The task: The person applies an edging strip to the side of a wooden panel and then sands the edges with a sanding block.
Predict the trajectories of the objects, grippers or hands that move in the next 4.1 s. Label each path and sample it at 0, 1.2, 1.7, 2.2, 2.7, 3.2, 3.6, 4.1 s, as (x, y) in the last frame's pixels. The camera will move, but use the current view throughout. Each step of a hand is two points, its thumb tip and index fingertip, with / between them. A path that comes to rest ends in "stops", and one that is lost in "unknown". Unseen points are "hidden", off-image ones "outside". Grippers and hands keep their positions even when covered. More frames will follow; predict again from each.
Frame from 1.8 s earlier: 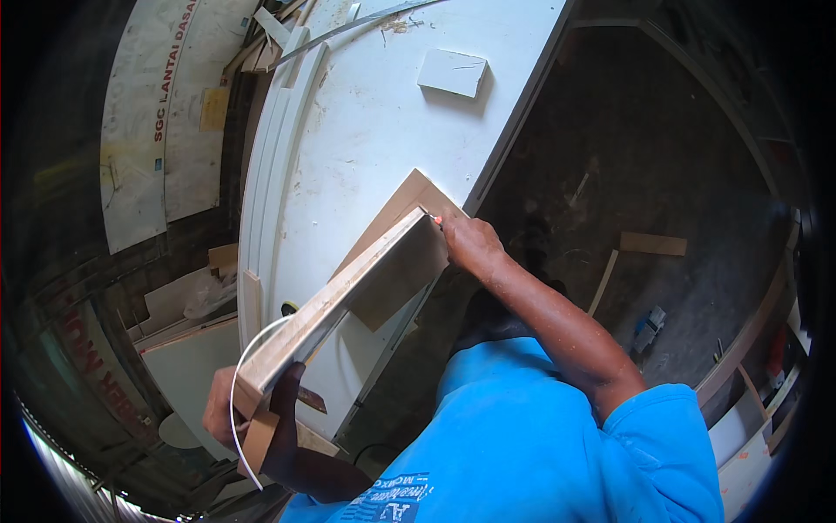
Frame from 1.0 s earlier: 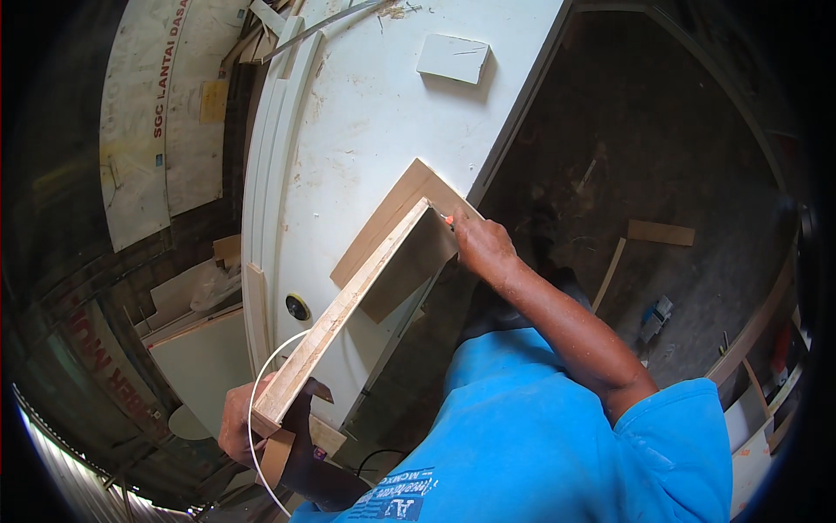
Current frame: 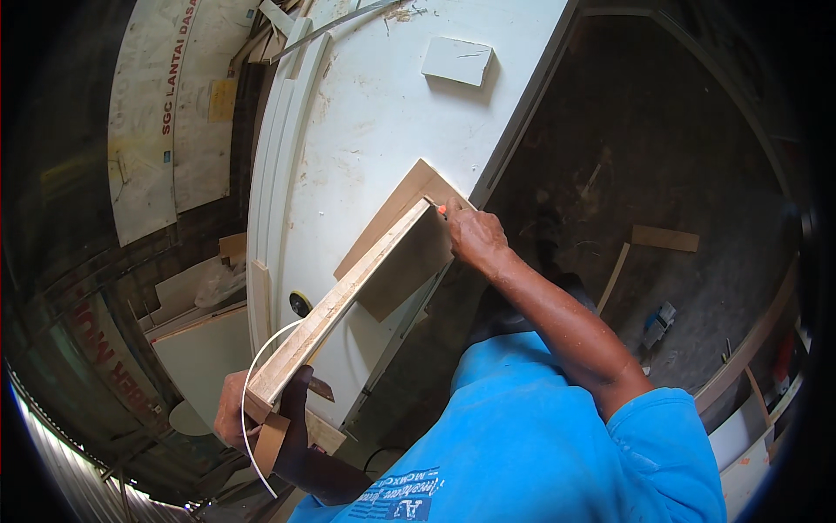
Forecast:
square panel with woodgrain and white faces: (358, 285) (344, 297) (359, 354) (334, 397) (257, 436) (256, 400) (259, 368) (267, 340)
orange and black utility knife: (444, 211) (463, 209) (435, 202) (404, 306) (497, 227) (488, 214) (514, 225) (526, 253)
curled tan edging strip: (269, 445) (272, 451) (340, 466) (244, 375) (111, 433) (125, 342) (340, 148) (386, 261)
small rectangular plywood board: (400, 229) (400, 229) (400, 229) (400, 229) (399, 249) (394, 259) stops
left hand: (292, 380)/(250, 369) (276, 385)/(249, 371) (291, 431)/(292, 465) (294, 449)/(290, 436) (240, 484)/(223, 475) (237, 431)/(214, 412) (236, 400)/(218, 367) (233, 379)/(222, 335)
right hand: (460, 229)/(459, 217) (440, 209)/(455, 211) (409, 226)/(414, 217) (386, 325)/(390, 289) (476, 232)/(487, 225) (472, 218)/(482, 212) (496, 233)/(506, 225) (509, 260)/(520, 259)

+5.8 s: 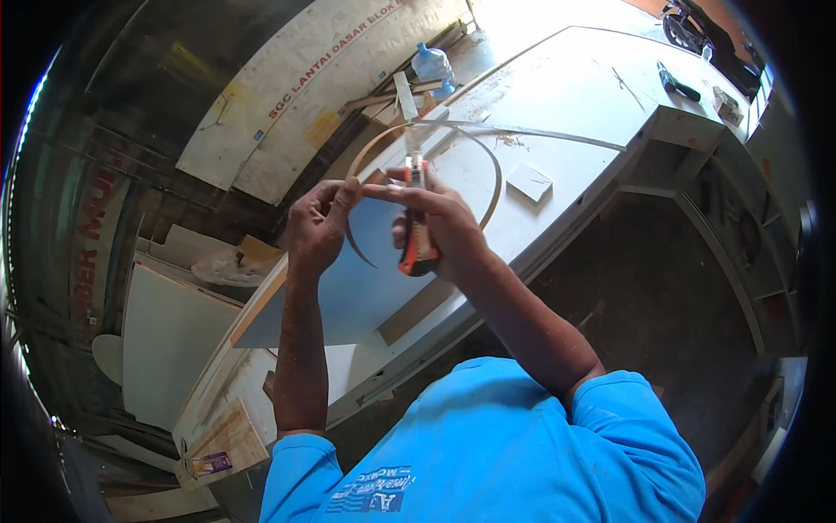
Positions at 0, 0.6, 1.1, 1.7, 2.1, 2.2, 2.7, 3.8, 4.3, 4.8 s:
square panel with woodgrain and white faces: (346, 288) (401, 247) (407, 238) (442, 234) (438, 243) (443, 243) (443, 242) (366, 252) (362, 248) (409, 241)
orange and black utility knife: (417, 209) (481, 268) (471, 261) (470, 261) (471, 262) (476, 265) (480, 266) (470, 261) (474, 264) (493, 252)
curled tan edging strip: (425, 131) (442, 142) (441, 168) (446, 209) (443, 221) (446, 222) (448, 217) (444, 225) (447, 225) (450, 171)
left hand: (352, 186)/(355, 193) (378, 200)/(354, 223) (387, 225)/(360, 226) (388, 254)/(363, 243) (385, 260)/(358, 245) (385, 259)/(359, 244) (389, 261)/(362, 251) (392, 264)/(363, 249) (392, 260)/(363, 245) (392, 236)/(360, 235)
right hand: (399, 185)/(395, 180) (474, 276)/(485, 276) (470, 271)/(478, 273) (472, 274)/(476, 276) (479, 280)/(480, 278) (483, 284)/(483, 281) (486, 283)/(488, 281) (474, 277)/(477, 277) (481, 283)/(481, 281) (496, 268)/(501, 262)

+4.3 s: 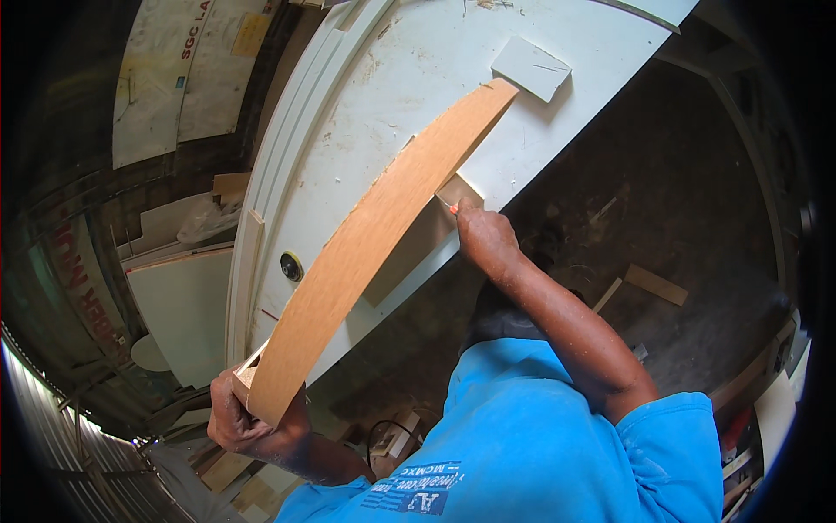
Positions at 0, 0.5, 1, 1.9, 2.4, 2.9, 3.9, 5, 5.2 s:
square panel with woodgrain and white faces: (248, 374) (321, 291) (306, 294) (296, 261) (324, 227) (354, 217) (379, 334) (418, 238) (429, 230)
orange and black utility knife: (453, 208) (479, 185) (555, 94) (531, 100) stops
curled tan edging strip: (379, 222) (346, 147) (313, 148) (166, 430) (224, 365) (183, 309) (281, 292) stops
left hand: (298, 360)/(249, 360) (279, 331)/(241, 337) (242, 289)/(224, 284) (107, 463)/(113, 442) (189, 406)/(198, 404) (154, 334)/(160, 328) (304, 354)/(343, 340) (380, 286)/(367, 282) (353, 371)/(365, 347)
right hand: (470, 223)/(469, 219) (488, 202)/(495, 190) (501, 110)/(507, 90) (336, 228)/(333, 196) (357, 235)/(345, 184) (387, 195)/(387, 168) (479, 356)/(444, 284) (558, 226)/(553, 211) (540, 258)/(539, 257)

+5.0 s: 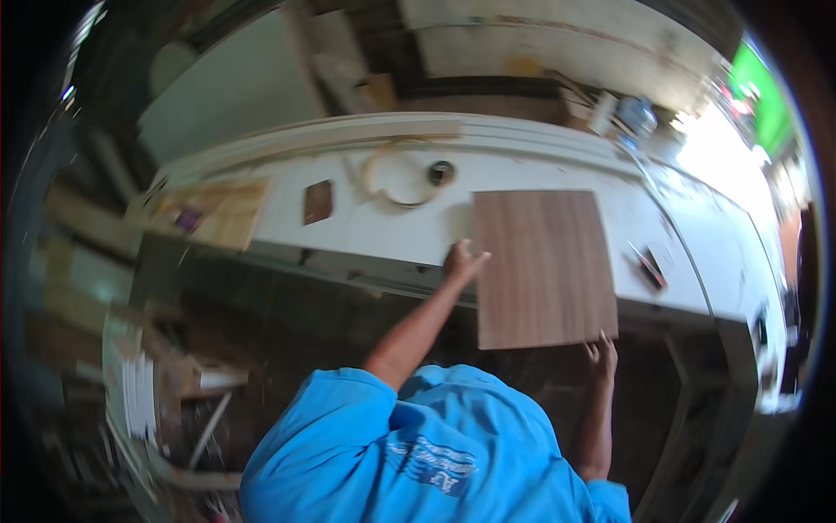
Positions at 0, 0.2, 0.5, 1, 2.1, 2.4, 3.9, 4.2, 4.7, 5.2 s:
wooden edge-finishing block: hidden hidden hidden hidden (114, 368) (114, 368) (190, 458) (237, 416) (374, 410) (602, 373)
left hand: (498, 260)/(481, 250) (500, 266)/(503, 268) (286, 323)/(441, 342) (118, 341)/(143, 332) (306, 384)/(325, 387) (313, 409)/(327, 413) (184, 416)/(204, 425) (215, 392)/(234, 400) (356, 335)/(377, 322) (494, 289)/(525, 259)
right hand: (610, 337)/(606, 333) (588, 345)/(580, 347) (522, 351)/(520, 361) (375, 272)/(383, 283) (196, 317)/(202, 319) (158, 328)/(164, 330) (178, 453)/(191, 464) (233, 425)/(254, 430) (394, 430)/(404, 416) (632, 374)/(634, 366)

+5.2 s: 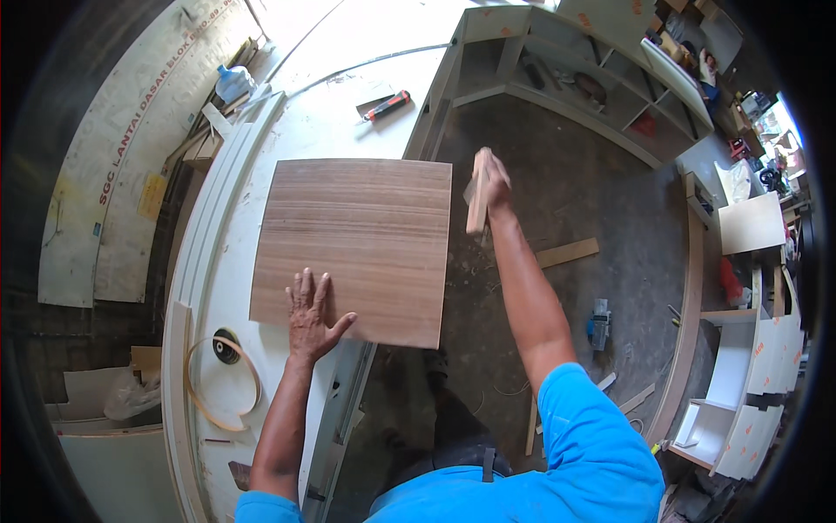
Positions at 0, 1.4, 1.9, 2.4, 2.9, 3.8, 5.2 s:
square panel with woodgrain and white faces: (355, 248) (355, 248) (355, 248) (355, 248) (355, 248) (343, 236) (346, 233)
wooden edge-finishing block: (478, 194) (456, 183) (454, 230) (445, 301) (435, 356) (501, 369) (446, 321)
left hand: (356, 323)/(325, 278) (361, 346)/(327, 278) (362, 344)/(328, 277) (360, 341)/(328, 277) (357, 346)/(330, 279) (294, 269)/(268, 256) (359, 156)/(334, 162)
right hand: (487, 156)/(478, 152) (460, 150)/(459, 144) (460, 197)/(458, 188) (454, 269)/(454, 254) (446, 329)/(451, 309) (511, 337)/(491, 342) (439, 300)/(428, 304)

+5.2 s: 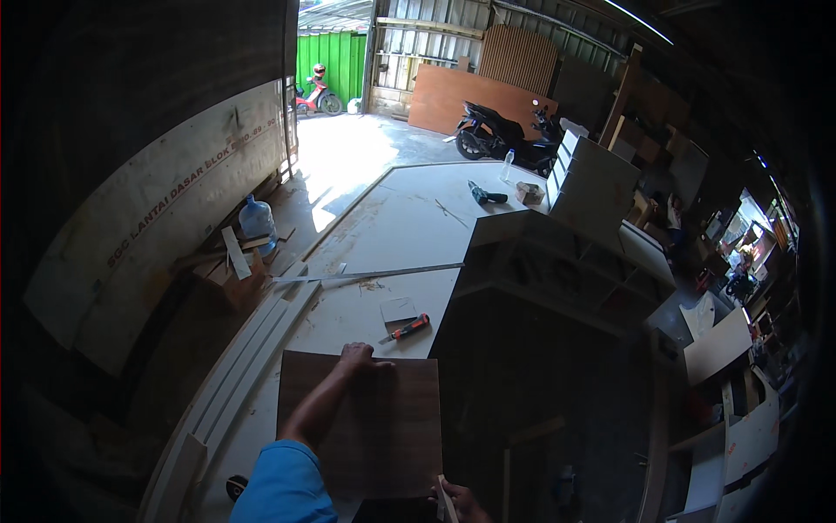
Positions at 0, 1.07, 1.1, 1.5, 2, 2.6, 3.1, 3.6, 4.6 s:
square panel with woodgrain and white faces: (366, 421) (343, 442) (343, 444) (352, 440) stops
wooden edge-finishing block: (447, 499) (544, 457) (547, 459) (533, 472) (466, 406) (445, 385) (446, 394) (443, 417) (423, 432)
left hand: (390, 365)/(364, 360) (268, 483)/(295, 493) (273, 486)/(300, 496) (303, 490)/(308, 503) (358, 440)/(318, 428) (367, 441)/(327, 419) (370, 440)/(327, 420) unknown
right hand: (441, 484)/(431, 485) (557, 430)/(542, 433) (559, 433)/(544, 435) (541, 444)/(527, 452) (473, 379)/(466, 374) (451, 357)/(450, 353) (455, 369)/(455, 363) (453, 394)/(453, 385) (434, 407)/(435, 399)

